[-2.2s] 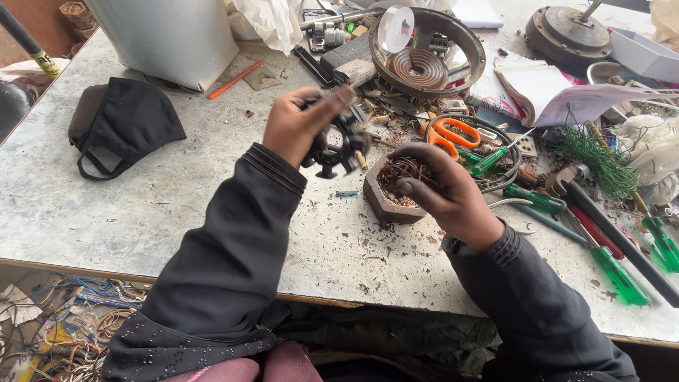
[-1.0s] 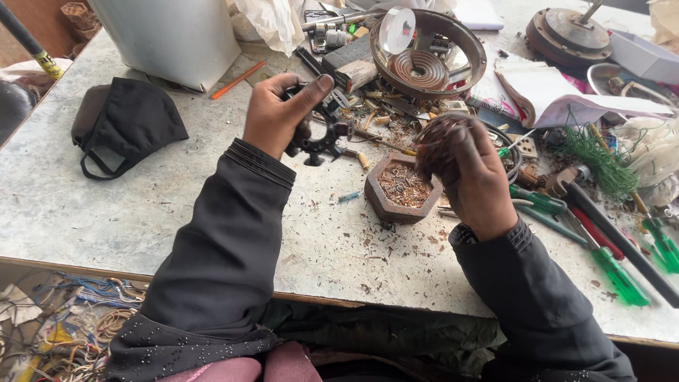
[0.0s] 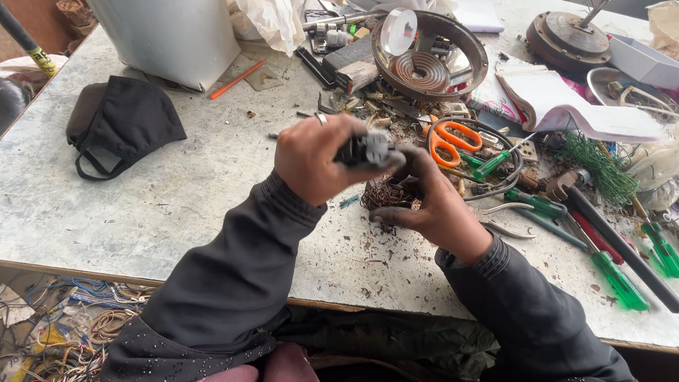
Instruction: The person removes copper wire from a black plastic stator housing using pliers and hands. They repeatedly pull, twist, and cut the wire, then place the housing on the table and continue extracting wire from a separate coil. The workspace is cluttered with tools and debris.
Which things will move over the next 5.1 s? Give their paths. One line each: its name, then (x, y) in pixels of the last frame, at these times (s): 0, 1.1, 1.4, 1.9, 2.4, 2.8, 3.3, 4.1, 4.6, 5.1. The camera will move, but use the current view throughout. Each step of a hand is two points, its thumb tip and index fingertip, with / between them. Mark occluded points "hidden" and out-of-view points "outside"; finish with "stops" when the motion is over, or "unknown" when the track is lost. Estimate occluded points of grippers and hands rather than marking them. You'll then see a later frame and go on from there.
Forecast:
black plastic stator housing: (363, 152) (376, 173) (375, 170) (373, 175) (368, 154) (350, 144) (356, 168) (340, 140) (341, 126) (379, 155)
tangled ball of copper wire: (388, 197) (411, 170) (416, 153) (411, 168) (428, 143) (416, 164) (452, 127) (416, 175) (398, 177) (433, 146)
left hand: (392, 166)/(357, 137) (399, 174)/(382, 154) (398, 166)/(378, 150) (400, 169)/(376, 156) (387, 139)/(364, 140) (361, 112)/(349, 123) (375, 144)/(365, 143) (364, 123)/(333, 129) (360, 115)/(335, 113) (390, 148)/(371, 139)
right hand: (375, 217)/(391, 149) (416, 199)/(409, 141) (431, 156)/(433, 133) (404, 176)/(395, 145) (437, 143)/(437, 118) (414, 181)/(423, 130) (461, 117)/(457, 92) (412, 206)/(411, 142) (391, 199)/(391, 155) (412, 168)/(434, 118)

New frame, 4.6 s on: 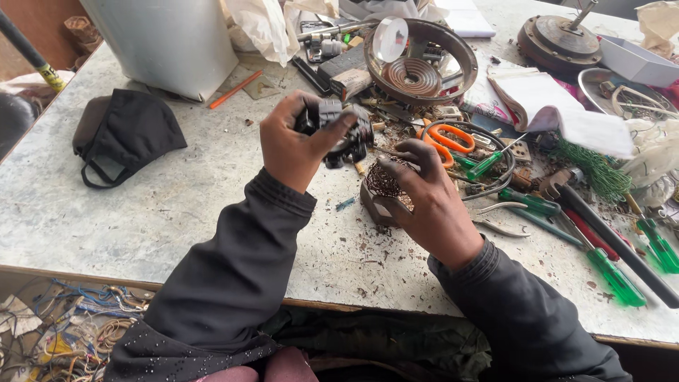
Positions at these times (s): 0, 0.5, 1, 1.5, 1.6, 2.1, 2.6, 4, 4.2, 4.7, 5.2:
black plastic stator housing: (335, 132) (372, 159) (374, 166) (341, 145) (345, 145) (348, 149) (354, 146) (290, 106) (303, 112) (361, 153) (369, 157)
tangled ball of copper wire: (393, 180) (424, 150) (436, 144) (412, 166) (416, 151) (407, 161) (424, 146) (366, 212) (386, 200) (446, 148) (442, 140)
left hand: (353, 121)/(330, 120) (382, 152)/(365, 144) (374, 135)/(370, 146) (348, 113)/(343, 126) (350, 115)/(342, 129) (365, 130)/(341, 136) (370, 129)/(343, 133) (280, 76)/(274, 86) (303, 92)/(295, 102) (378, 151)/(352, 140) (388, 165)/(363, 149)
right hand: (386, 202)/(384, 159) (405, 171)/(425, 123) (423, 161)/(454, 118) (441, 174)/(423, 135) (443, 158)/(424, 126) (402, 190)/(419, 128) (412, 154)/(425, 113) (374, 238)/(362, 187) (396, 230)/(396, 176) (462, 156)/(463, 126) (430, 153)/(470, 131)

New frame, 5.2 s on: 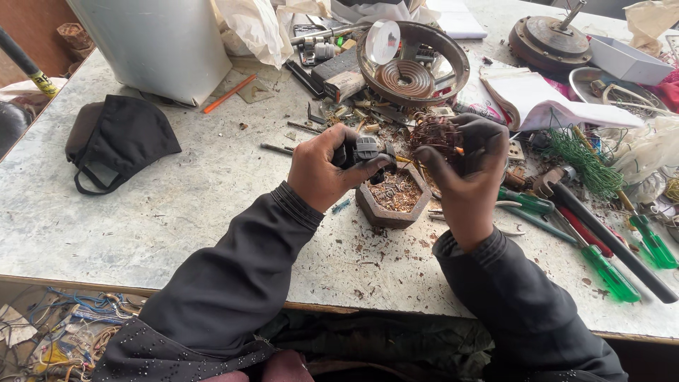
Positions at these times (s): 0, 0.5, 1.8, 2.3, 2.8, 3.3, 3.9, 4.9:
black plastic stator housing: (364, 157) (354, 156) (347, 165) (324, 137) (338, 144) (322, 126) (341, 148) (366, 176)
tangled ball of copper wire: (436, 139) (404, 157) (426, 161) (386, 211) (408, 180) (385, 189) (373, 207) (437, 161)
left hand: (383, 165)/(358, 149) (378, 161)/(353, 142) (374, 160)/(346, 143) (349, 122)/(317, 121) (361, 146)/(333, 127) (334, 120)/(309, 114) (360, 154)/(332, 134) (387, 174)/(359, 165)
right hand: (424, 152)/(463, 129) (391, 176)/(398, 133) (402, 182)/(413, 142) (388, 244)/(369, 187) (395, 200)/(396, 146) (382, 208)/(375, 144) (370, 221)/(370, 188) (428, 158)/(427, 138)

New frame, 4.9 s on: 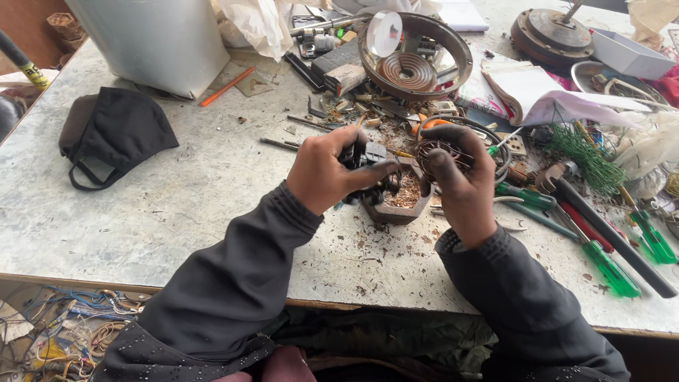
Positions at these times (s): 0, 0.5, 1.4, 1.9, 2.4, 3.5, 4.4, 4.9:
black plastic stator housing: (368, 172) (351, 149) (343, 163) (346, 164) (315, 136) (335, 159) (300, 113) (319, 134)
tangled ball of copper wire: (441, 157) (452, 161) (465, 150) (491, 140) (517, 129) (550, 146) (502, 123) (528, 116)
left hand: (390, 170)/(361, 160) (372, 148)/(345, 137) (352, 141)/(351, 142) (368, 154)/(358, 149) (323, 108)/(325, 117) (362, 153)/(334, 143) (320, 104)/(297, 97) (337, 125)/(321, 119)
right hand: (432, 154)/(431, 134) (452, 158)/(443, 135) (433, 150)/(449, 130) (457, 133)/(483, 116) (487, 127)/(508, 117) (624, 132)/(551, 122) (473, 133)/(494, 103) (538, 112)/(545, 89)

